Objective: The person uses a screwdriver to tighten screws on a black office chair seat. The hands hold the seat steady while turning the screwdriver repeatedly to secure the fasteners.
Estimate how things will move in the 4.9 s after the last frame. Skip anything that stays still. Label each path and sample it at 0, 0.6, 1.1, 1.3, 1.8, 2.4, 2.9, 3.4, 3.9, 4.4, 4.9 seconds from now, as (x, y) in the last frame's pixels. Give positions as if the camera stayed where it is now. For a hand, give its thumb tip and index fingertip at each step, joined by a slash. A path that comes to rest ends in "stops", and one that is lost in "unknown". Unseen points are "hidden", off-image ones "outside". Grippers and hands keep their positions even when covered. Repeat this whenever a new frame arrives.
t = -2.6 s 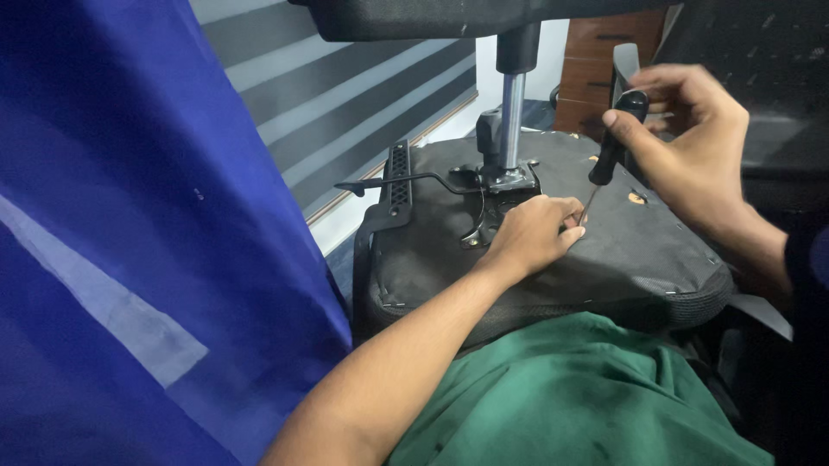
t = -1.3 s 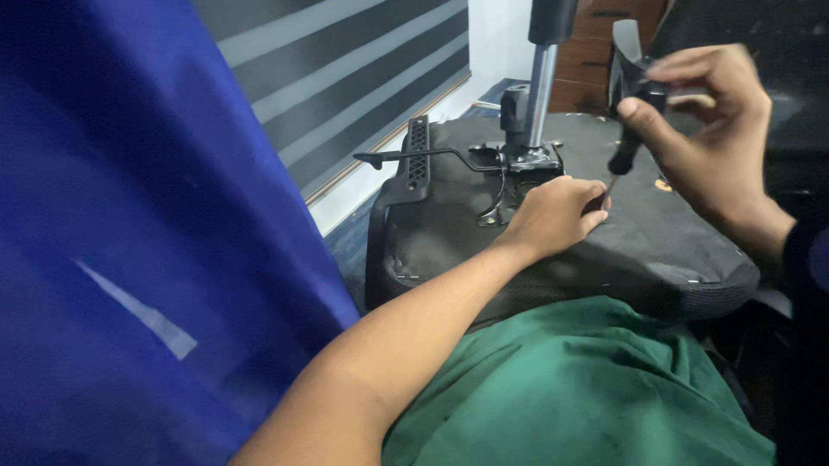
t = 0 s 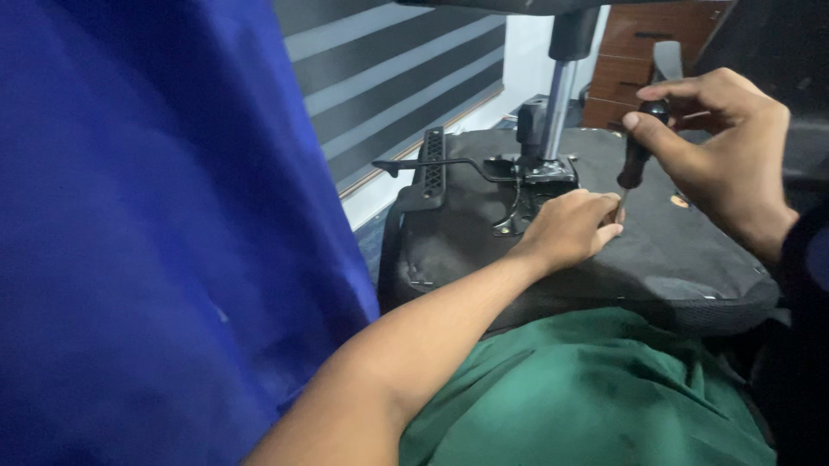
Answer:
black-handled screwdriver: (635, 162) (628, 164) (622, 170) (628, 173) (632, 174) (633, 181) (643, 184) (666, 185) (652, 185) (646, 183) (633, 181)
left hand: (621, 229)/(612, 222) (623, 233)/(619, 222) (626, 236)/(619, 225) (627, 239)/(619, 229) (638, 250)/(628, 237) (641, 253)/(633, 240) (648, 256)/(641, 242) (649, 254)/(643, 243) (643, 249)/(637, 237) (638, 248)/(634, 240) (640, 241)/(643, 229)
right hand: (632, 118)/(649, 103) (633, 126)/(646, 103) (635, 134)/(650, 107) (616, 132)/(657, 106) (638, 123)/(657, 98) (652, 130)/(672, 110) (670, 135)/(689, 102) (680, 145)/(722, 109) (658, 136)/(701, 114) (648, 128)/(692, 107) (626, 145)/(650, 116)

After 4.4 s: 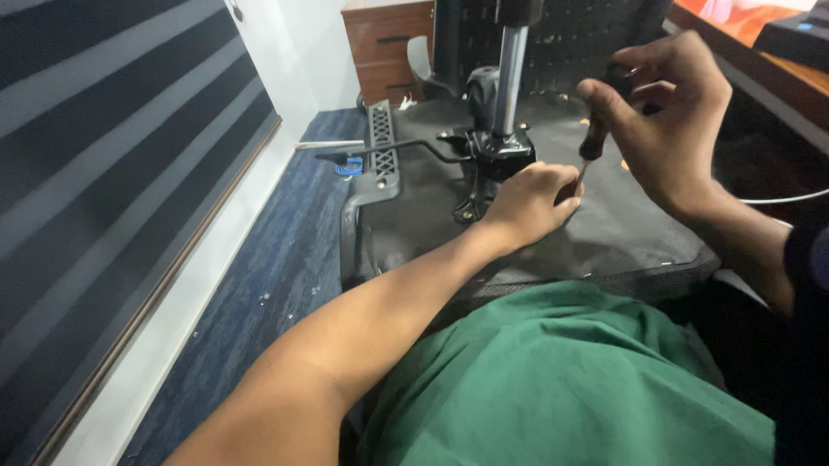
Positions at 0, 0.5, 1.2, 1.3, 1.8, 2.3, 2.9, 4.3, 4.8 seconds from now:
black-handled screwdriver: (595, 137) (587, 136) (579, 151) (580, 149) (586, 142) (592, 139) (595, 129) stops
right hand: (590, 87)/(625, 65) (577, 104)/(592, 76) (562, 125)/(579, 94) (569, 123)/(583, 94) (581, 96)/(606, 78) (578, 88)/(602, 64) (605, 85)/(618, 52) (615, 78)/(633, 55) (612, 83)/(622, 57)

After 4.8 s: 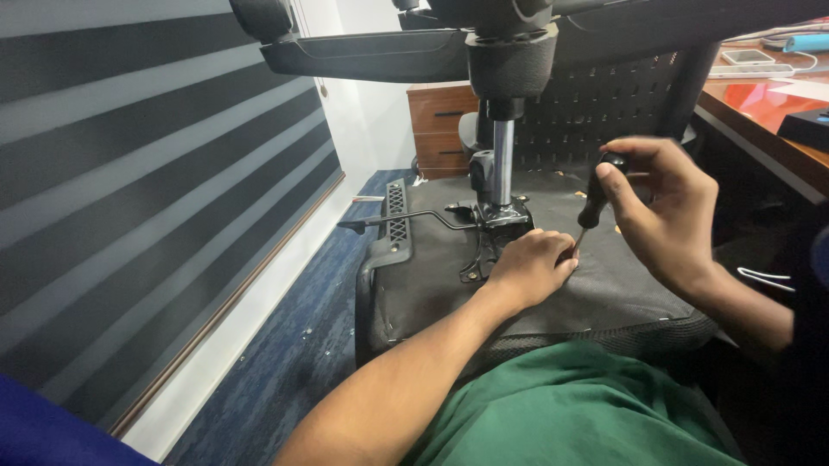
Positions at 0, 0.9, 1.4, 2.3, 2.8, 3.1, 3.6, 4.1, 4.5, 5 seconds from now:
black-handled screwdriver: (593, 206) (595, 208) (593, 206) (602, 198) (588, 199) (574, 199) (587, 201) (586, 199) (584, 201) (601, 211)
left hand: (577, 261)/(569, 258) (576, 259)/(569, 257) (570, 258)/(567, 256) (562, 257)/(559, 253) (555, 258)/(551, 244) (558, 257)/(551, 248) (557, 257)/(551, 245) (555, 257)/(547, 251) (557, 255)/(550, 248) (558, 256)/(554, 251)
right hand: (602, 169)/(609, 148) (609, 173)/(615, 156) (599, 168)/(618, 154) (624, 160)/(623, 145) (591, 163)/(603, 148) (580, 168)/(575, 150) (597, 172)/(595, 155) (597, 165)/(595, 150) (591, 171)/(590, 153) (611, 185)/(623, 164)

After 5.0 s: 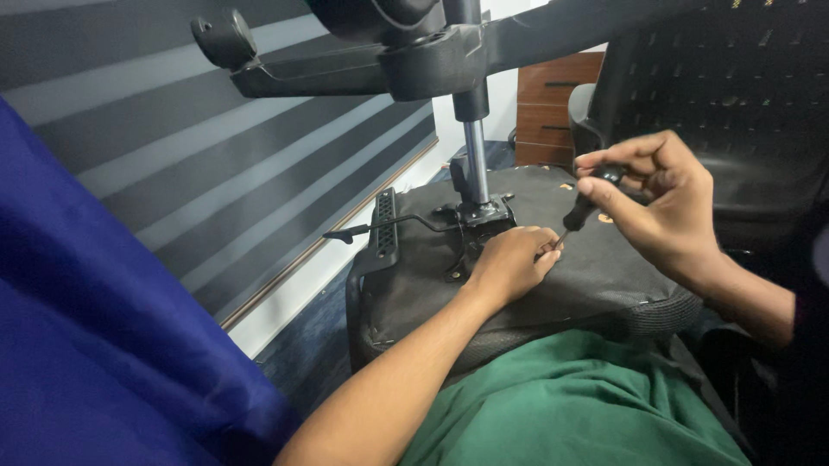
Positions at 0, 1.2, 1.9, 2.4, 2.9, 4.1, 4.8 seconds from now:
black-handled screwdriver: (580, 211) (583, 199) (576, 208) (575, 202) (574, 201) (561, 220) (593, 192)
right hand: (591, 182)/(608, 159) (597, 161)/(605, 140) (579, 169)/(599, 152) (581, 163)/(592, 143) (573, 165)/(597, 150) (556, 198)/(569, 176) (612, 146)/(628, 126)

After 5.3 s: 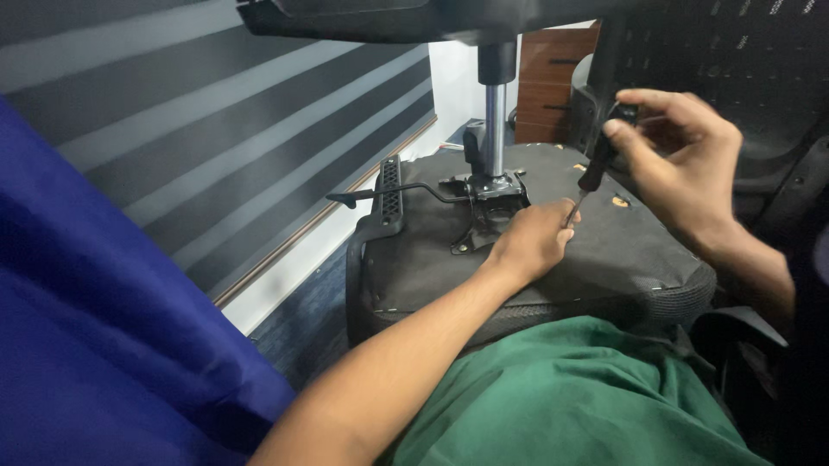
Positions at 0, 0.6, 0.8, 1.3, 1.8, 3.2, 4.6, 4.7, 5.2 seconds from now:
right hand: (615, 133)/(622, 106) (606, 138)/(608, 118) (598, 144)/(615, 123) (599, 138)/(623, 123) (606, 130)/(617, 111) (592, 120)/(604, 104) (605, 128)/(614, 94) (604, 122)/(605, 103) (610, 113)/(612, 106)

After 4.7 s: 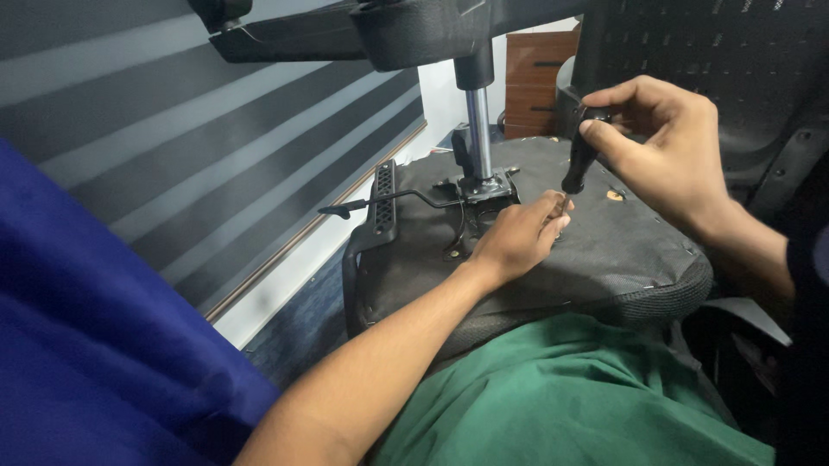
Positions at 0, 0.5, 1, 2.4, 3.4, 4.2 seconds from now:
left hand: (565, 219)/(565, 205) (566, 222)/(568, 205) (566, 223)/(562, 207) (565, 233)/(563, 215) (565, 235)/(558, 219) (565, 237)/(560, 224)

